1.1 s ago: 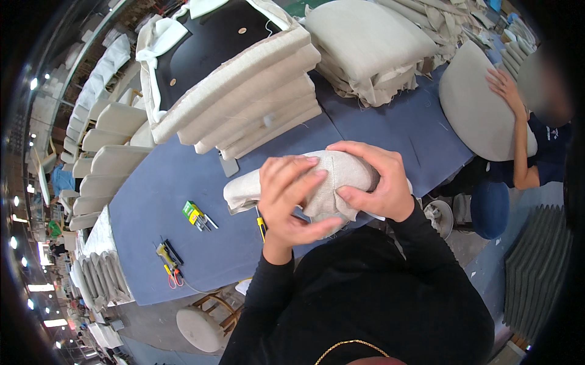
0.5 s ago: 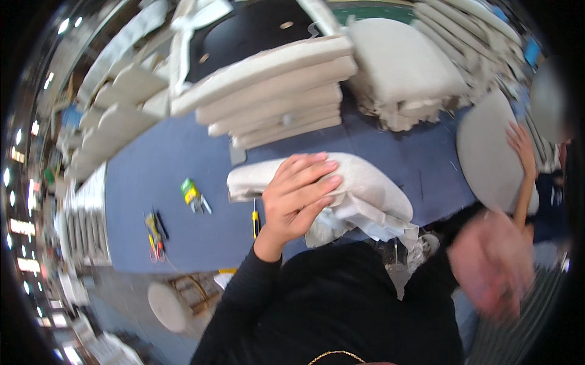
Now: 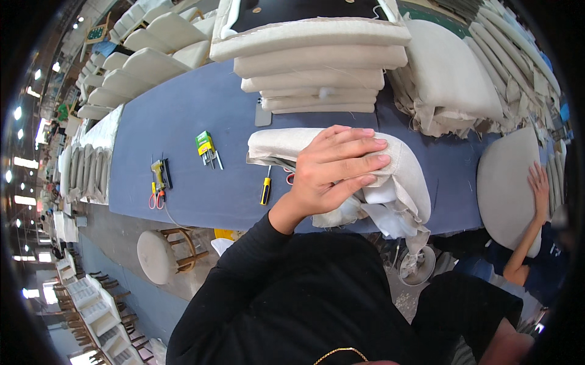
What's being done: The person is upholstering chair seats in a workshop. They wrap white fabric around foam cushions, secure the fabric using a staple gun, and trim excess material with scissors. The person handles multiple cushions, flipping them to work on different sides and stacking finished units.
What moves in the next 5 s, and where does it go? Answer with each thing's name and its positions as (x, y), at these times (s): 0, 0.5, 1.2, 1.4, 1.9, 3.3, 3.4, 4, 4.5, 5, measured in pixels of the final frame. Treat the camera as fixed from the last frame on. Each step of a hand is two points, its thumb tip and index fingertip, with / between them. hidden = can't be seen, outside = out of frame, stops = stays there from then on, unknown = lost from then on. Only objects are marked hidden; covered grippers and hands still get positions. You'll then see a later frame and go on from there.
white fabric-covered seat cushion: (347, 169) (351, 175) (371, 194) (388, 204) (384, 205) (360, 165) (347, 162) (292, 189) (304, 234) (255, 208)
left hand: (367, 177)/(381, 158) (364, 182)/(375, 161) (364, 210)/(375, 179) (372, 234)/(393, 198) (361, 256)/(380, 241) (345, 205)/(300, 131) (310, 178)/(269, 122) (242, 223)/(203, 196) (271, 293)/(264, 271) (211, 260)/(181, 244)

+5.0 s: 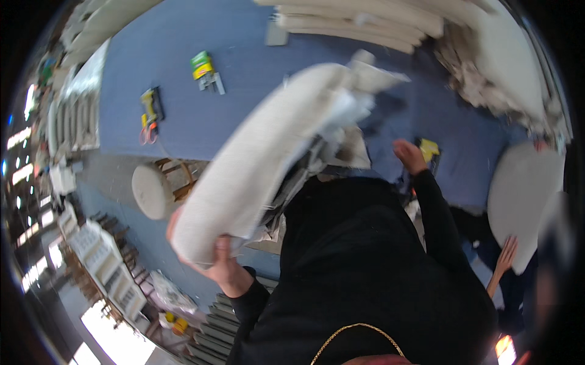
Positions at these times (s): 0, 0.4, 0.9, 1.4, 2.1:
white fabric-covered seat cushion: (270, 160) (276, 148) (316, 145) (295, 137) (320, 136)
left hand: (216, 234)/(176, 212) (195, 232)/(161, 208) (245, 194)/(194, 164) (204, 184)/(175, 166) (260, 153)/(214, 118)
right hand: (395, 151)/(396, 143) (408, 170)/(422, 163) (422, 161)/(430, 156) (344, 164)/(354, 163) (406, 171)/(409, 163)

